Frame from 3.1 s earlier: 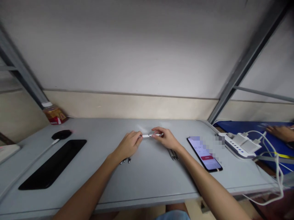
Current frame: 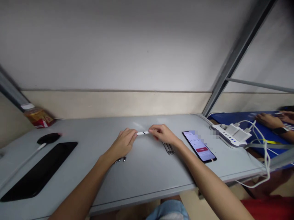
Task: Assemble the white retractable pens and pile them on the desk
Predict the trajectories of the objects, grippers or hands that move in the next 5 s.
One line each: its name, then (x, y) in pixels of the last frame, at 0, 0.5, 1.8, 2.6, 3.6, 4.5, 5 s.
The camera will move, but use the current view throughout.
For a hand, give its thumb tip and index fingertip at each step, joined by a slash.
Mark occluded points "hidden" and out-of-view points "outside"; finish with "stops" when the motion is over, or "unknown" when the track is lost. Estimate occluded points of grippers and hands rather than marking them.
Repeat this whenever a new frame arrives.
white retractable pen: (144, 133) (143, 133) (164, 127) (158, 130) hidden (161, 146) (161, 146)
white retractable pen: (125, 159) (125, 159) (129, 143) (129, 142) (133, 141) (142, 131) (145, 127)
left hand: (138, 136)/(138, 139) (133, 135)/(134, 140) (132, 138)/(130, 139) (132, 138)/(130, 137) (137, 139)/(132, 143) (136, 134)/(139, 135) (133, 130)/(135, 128)
right hand: (150, 132)/(151, 136) (148, 134)/(148, 134) (164, 116)/(163, 114) (155, 125)/(155, 124) (151, 133)/(148, 127) (151, 127)/(152, 137) (156, 121)/(155, 132)

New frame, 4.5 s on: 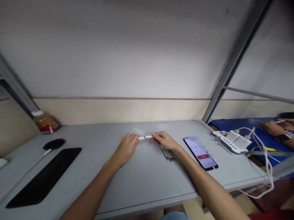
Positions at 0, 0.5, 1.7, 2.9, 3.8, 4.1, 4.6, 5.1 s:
white retractable pen: (144, 137) (148, 133) (147, 140) (146, 139) (148, 137) (150, 134) (148, 136) (147, 139)
left hand: (139, 140)/(141, 142) (136, 136)/(138, 134) (139, 141)/(140, 145) (139, 141)/(140, 144) (138, 139)/(139, 145) (138, 139)/(143, 137) (138, 140)/(141, 139) (139, 142)/(141, 144)
right hand: (153, 134)/(154, 143) (158, 127)/(157, 138) (153, 136)/(153, 145) (152, 141)/(152, 137) (156, 138)/(153, 137) (160, 134)/(155, 132) (156, 136)/(151, 134) (152, 138)/(152, 138)

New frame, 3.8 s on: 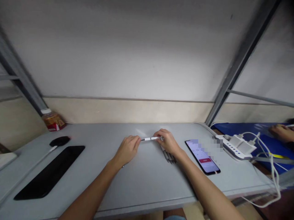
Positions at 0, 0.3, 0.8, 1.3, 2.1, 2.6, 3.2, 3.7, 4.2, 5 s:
white retractable pen: (150, 139) (152, 135) (149, 137) (148, 140) (147, 139) (147, 141) (147, 140) (147, 141) (146, 141) (162, 140)
left hand: (140, 140)/(140, 145) (139, 140)/(144, 138) (140, 141)/(143, 140) (141, 143)/(142, 145) (140, 141)/(141, 144) (141, 141)/(142, 145) (141, 142)/(142, 145) (141, 142)/(142, 146) (138, 142)/(138, 147) (133, 140)/(136, 135)
right hand: (158, 140)/(154, 138) (161, 136)/(157, 134) (158, 138)/(153, 136) (154, 139)/(154, 139) (154, 140)/(157, 144) (154, 139)/(155, 142) (154, 140)/(155, 145) (152, 144)/(151, 140) (152, 140)/(154, 148) (162, 129)/(161, 125)

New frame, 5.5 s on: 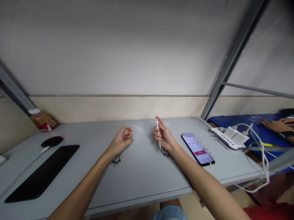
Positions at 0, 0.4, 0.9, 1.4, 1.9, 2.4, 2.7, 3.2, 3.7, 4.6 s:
white retractable pen: (159, 134) (158, 135) (155, 135) (156, 135) (154, 135) (152, 134) (150, 133) (149, 142) (154, 151) (154, 151)
white retractable pen: (120, 159) (120, 159) (120, 159) (120, 159) (120, 159) (120, 159) (120, 159) (121, 146) (123, 147) (138, 142)
left hand: (133, 140)/(132, 133) (133, 142)/(132, 134) (133, 139)/(132, 135) (129, 134)/(130, 132) (112, 123)/(126, 125) (122, 128)/(129, 128) (127, 137)/(128, 136) (129, 141)/(125, 144) (130, 144)/(127, 147) (144, 146)/(143, 147)
right hand: (158, 124)/(157, 119) (158, 124)/(158, 120) (157, 124)/(156, 121) (158, 123)/(157, 119) (158, 123)/(157, 120) (158, 123)/(158, 122) (156, 125)/(154, 121) (151, 136)/(151, 132) (152, 140)/(150, 135) (145, 141)/(143, 136)

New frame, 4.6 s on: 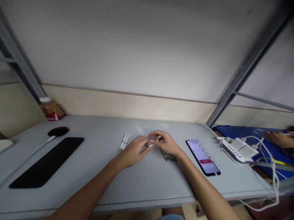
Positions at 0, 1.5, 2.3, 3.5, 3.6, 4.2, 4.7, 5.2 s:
white retractable pen: (151, 144) (153, 136) (151, 136) (154, 139) (154, 139) (158, 134) stops
left hand: (150, 147)/(149, 148) (141, 137)/(143, 137) (136, 135)/(138, 141) (142, 138)/(142, 141) (142, 138)/(142, 142) (140, 137)/(144, 137) stops
right hand: (151, 141)/(149, 136) (155, 133)/(155, 145) (154, 137)/(152, 136) (155, 140)/(154, 140) (156, 140)/(154, 139) (163, 134)/(160, 133) (161, 135)/(158, 134) (161, 135)/(158, 134)

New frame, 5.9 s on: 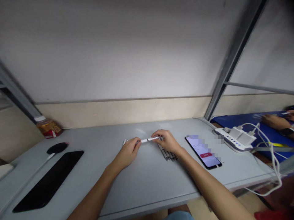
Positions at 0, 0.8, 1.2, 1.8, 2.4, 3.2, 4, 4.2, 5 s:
white retractable pen: (148, 140) (146, 139) (146, 139) (146, 141) (145, 140) (167, 135) (167, 136) (167, 136) (158, 144)
left hand: (141, 142)/(142, 145) (139, 141)/(141, 145) (139, 142)/(141, 143) (139, 142)/(140, 145) (138, 142)/(138, 148) (134, 140)/(133, 138) (129, 142)/(126, 142) (128, 141)/(126, 142) (128, 142)/(125, 140)
right hand: (154, 140)/(151, 139) (154, 136)/(154, 141) (153, 138)/(154, 141) (154, 135)/(157, 145) (151, 142)/(149, 138) (165, 123)/(161, 123) (165, 123)/(163, 124) (165, 123)/(162, 125) (153, 139)/(154, 136)

